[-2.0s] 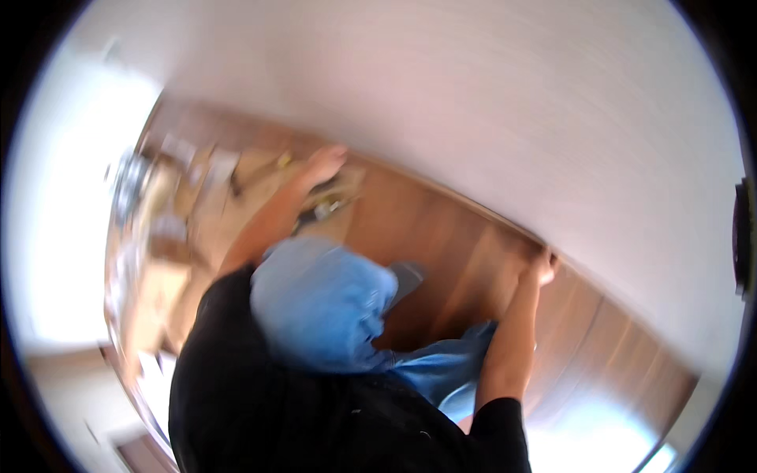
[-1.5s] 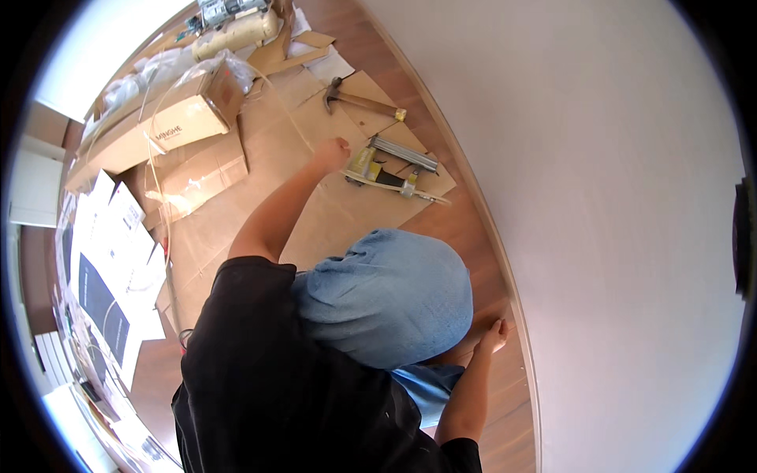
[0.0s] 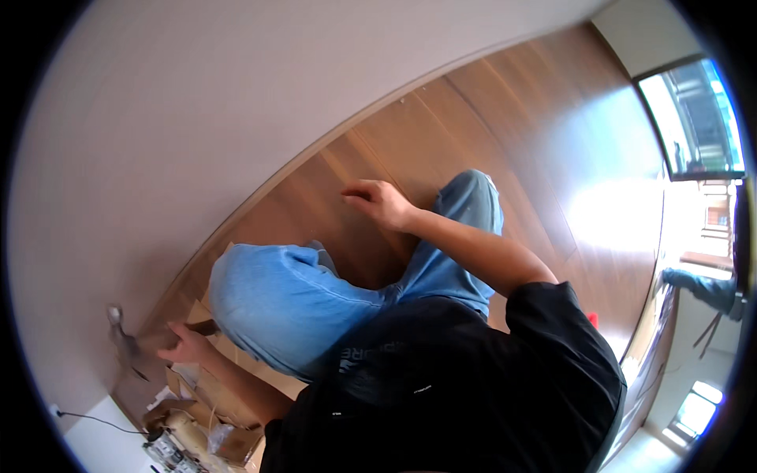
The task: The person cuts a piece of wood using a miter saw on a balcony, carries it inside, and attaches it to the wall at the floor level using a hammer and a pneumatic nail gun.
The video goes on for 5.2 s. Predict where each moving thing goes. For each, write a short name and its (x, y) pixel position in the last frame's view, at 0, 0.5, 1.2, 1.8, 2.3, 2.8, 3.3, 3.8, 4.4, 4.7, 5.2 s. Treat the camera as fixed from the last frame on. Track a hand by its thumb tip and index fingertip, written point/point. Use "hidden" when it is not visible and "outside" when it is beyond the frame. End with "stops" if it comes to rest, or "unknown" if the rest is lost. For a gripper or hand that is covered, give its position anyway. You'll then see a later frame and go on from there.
claw hammer with wooden handle: (154, 343) (424, 106) (426, 128) (379, 131) (372, 127) (376, 124) (382, 121) (386, 123) (392, 123) (391, 132) (427, 159)
long wooden baseboard strip: (313, 148) (313, 148) (327, 130) (318, 124) (320, 127) (321, 123) (322, 125) (324, 125) (319, 126) (328, 128) (299, 146)
left hand: (173, 319)/(160, 330) (378, 148)/(377, 108) (331, 125)/(334, 133) (322, 121)/(333, 126) (319, 122)/(333, 125) (321, 121)/(337, 125) (324, 122)/(337, 125) (324, 122)/(338, 125) (322, 122)/(335, 127) (334, 121)/(346, 128) (306, 161)/(291, 154)
right hand: (350, 199)/(346, 193) (392, 109)/(397, 89) (429, 109)/(420, 108) (391, 116)/(386, 117) (384, 117)/(378, 121) (386, 115)/(378, 119) (387, 117)/(381, 121) (387, 120)/(381, 123) (390, 119)/(382, 122) (391, 119)/(384, 123) (412, 139)/(423, 136)

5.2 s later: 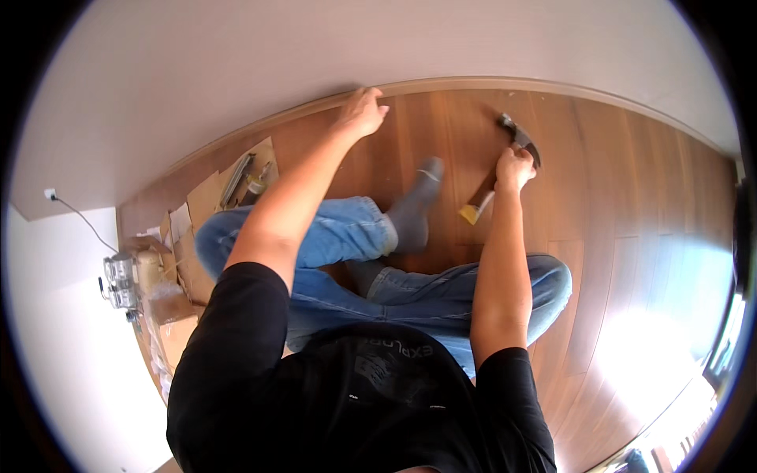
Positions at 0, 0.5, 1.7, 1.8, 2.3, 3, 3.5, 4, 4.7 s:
long wooden baseboard strip: (390, 90) (419, 92) (378, 89) (375, 90) (371, 90) (373, 90) (373, 89) (366, 87) (420, 82)
left hand: (386, 105)/(375, 92) (331, 116)/(330, 97) (324, 108)/(316, 101) (324, 109)/(315, 101) (323, 109)/(313, 101) (320, 109)/(311, 101) (321, 109)/(313, 102) (279, 109)/(284, 119) (288, 108)/(284, 117)
right hand: (506, 146)/(520, 151) (465, 78)/(494, 85) (447, 77)/(477, 82) (446, 78)/(476, 82) (445, 78)/(476, 82) (446, 78)/(475, 83) (445, 78)/(474, 82) (445, 76)/(474, 82) (471, 120)/(488, 109)

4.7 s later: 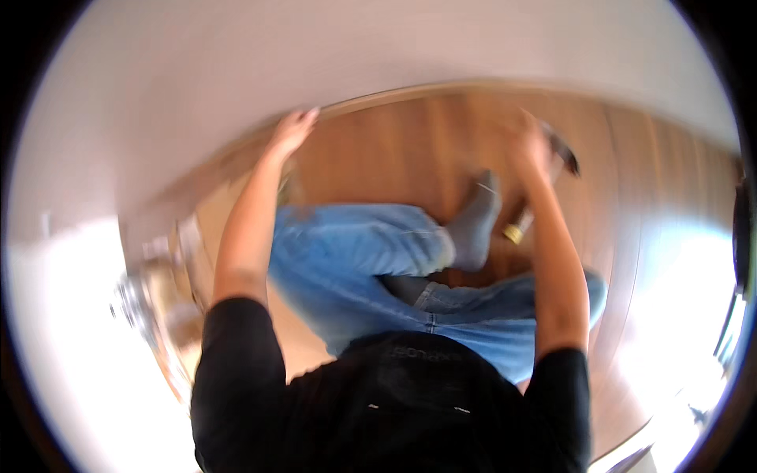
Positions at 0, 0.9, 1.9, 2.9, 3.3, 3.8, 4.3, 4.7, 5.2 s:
claw hammer with wooden handle: (544, 183) (567, 258) (580, 353) (595, 335) (590, 328) (635, 221) (578, 202) (579, 209) (613, 209)
yellow pneumatic nail gun: hidden (276, 200) (583, 186) (576, 179) (577, 177) (581, 168) (581, 168) (589, 170) (614, 175)
long wooden baseboard strip: (390, 96) (390, 96) (390, 96) (390, 96) (390, 96) (531, 93) stops
thin yellowish air hose: hidden hidden (530, 361) (560, 316) (560, 289) (559, 268) stops
left hand: (312, 115)/(307, 123) (285, 213)/(278, 201) (552, 200)/(559, 195) (539, 188)/(556, 186) (547, 193)/(563, 189) (484, 93)/(477, 86) (484, 92)/(481, 90) (478, 93)/(478, 85) (484, 89)/(483, 86)
right hand: (509, 130)/(524, 117) (553, 260)/(556, 247) (598, 331)/(596, 329) (598, 321)/(594, 321) (591, 317)/(586, 318) (629, 217)/(633, 203) (569, 195)/(574, 193) (575, 206)/(577, 202) (607, 207)/(613, 201)

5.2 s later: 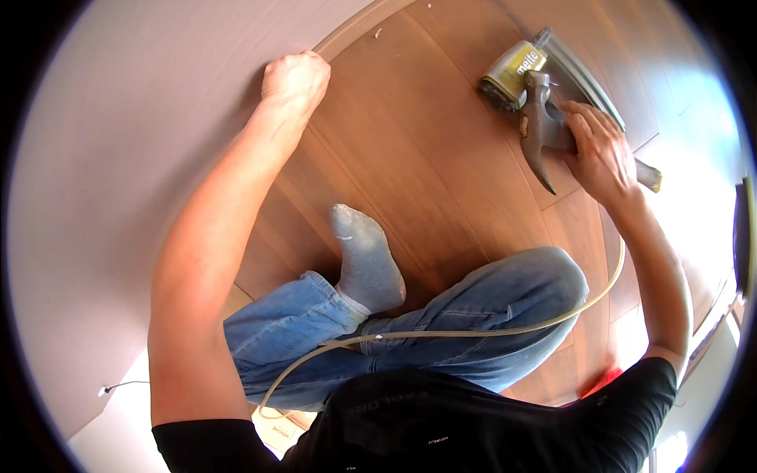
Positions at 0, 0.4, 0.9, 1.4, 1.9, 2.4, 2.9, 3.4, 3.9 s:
claw hammer with wooden handle: (574, 142) (448, 44) (434, 36) (423, 43) (396, 48) (210, 50) (205, 47) (205, 39) (298, 38)
yellow pneumatic nail gun: (550, 89) (575, 121) stops
long wooden baseboard strip: (334, 44) (335, 47) (337, 45) (333, 44) (255, 113) (323, 38) (333, 32) (341, 25) (237, 133)
left hand: (301, 76)/(297, 73) (302, 78)/(297, 74) (302, 89)/(306, 82) (298, 82)/(304, 83) (299, 76)/(307, 72) (308, 76)/(304, 88) (283, 41)/(300, 42) (270, 41)/(302, 26) (280, 49)/(295, 34)
right hand: (564, 136)/(570, 124) (435, 77)/(437, 44) (419, 66)/(398, 39) (416, 68)/(393, 41) (378, 79)/(363, 32) (180, 77)/(199, 57) (199, 67)/(204, 46) (190, 72)/(190, 45) (264, 83)/(268, 41)

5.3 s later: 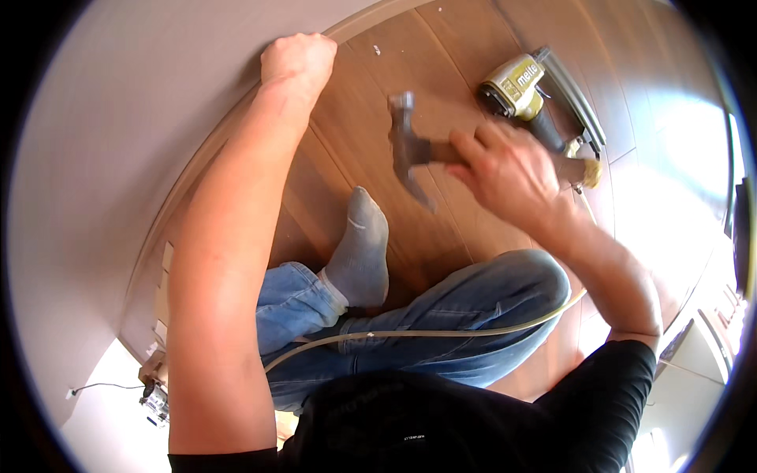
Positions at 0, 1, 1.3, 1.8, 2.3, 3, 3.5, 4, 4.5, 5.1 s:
claw hammer with wooden handle: (473, 156) (466, 179) stops
yellow pneumatic nail gun: (542, 104) (536, 94) (441, 74) (435, 72) (432, 72) (477, 134) (437, 203) (285, 179) (256, 172) (258, 174)
long wooden baseboard strip: (343, 31) (350, 28) (350, 31) (352, 28) (350, 28) (349, 26) (257, 99) (218, 140) stops
left hand: (302, 67)/(310, 69) (308, 59)/(314, 62) (310, 62)/(315, 66) (317, 58)/(319, 64) (316, 57)/(318, 62) (316, 57)/(322, 59) (281, 144)/(277, 133) (208, 174)/(212, 173) (206, 178)/(210, 174) (205, 180)/(211, 173)
right hand: (458, 163)/(470, 142) (536, 132)/(542, 75) (462, 107)/(431, 60) (422, 116)/(427, 65) (422, 120)/(427, 67) (494, 175)/(468, 118) (469, 241)/(417, 198) (328, 205)/(274, 180) (300, 197)/(248, 171) (295, 197)/(250, 167)

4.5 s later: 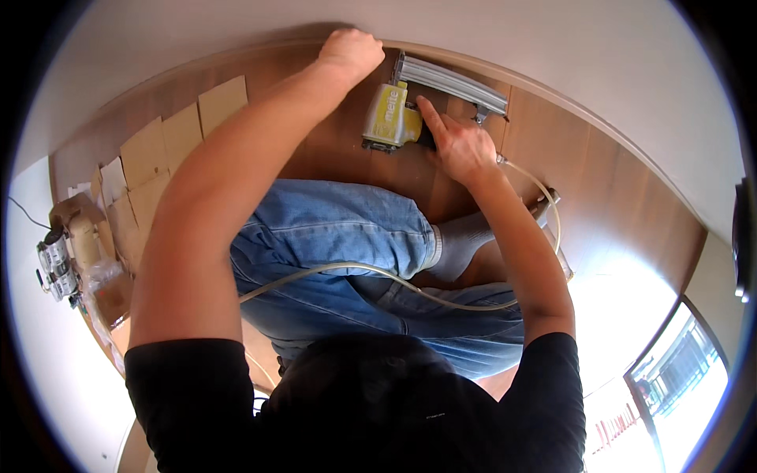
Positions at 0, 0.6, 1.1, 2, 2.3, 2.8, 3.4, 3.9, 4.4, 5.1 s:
claw hammer with wooden handle: (549, 225) (549, 225) (549, 225) (549, 225) (540, 222) (613, 264) (465, 379) (177, 403) (48, 207) hidden
yellow pneumatic nail gun: (428, 106) (431, 110) (432, 109) (405, 138) stops
thin yellowish air hose: (408, 285) (408, 285) (408, 285) (408, 285) (408, 285) (330, 248) (261, 174) (253, 281) stops
left hand: (356, 60)/(357, 60) (354, 61)/(360, 60) (354, 60)/(358, 58) (353, 56)/(353, 58) (254, 150)/(243, 127) (222, 287)/(221, 275) (238, 192)/(240, 189) (156, 231)/(156, 230) (163, 237)/(165, 239) (162, 227)/(163, 229)
right hand: (433, 155)/(422, 99) (431, 152)/(426, 98) (434, 145)/(430, 103) (565, 197)/(576, 184) (538, 218)/(549, 206) (616, 227)/(626, 219) (479, 324)/(494, 326) (256, 351)/(276, 314) (83, 219)/(97, 176) unknown

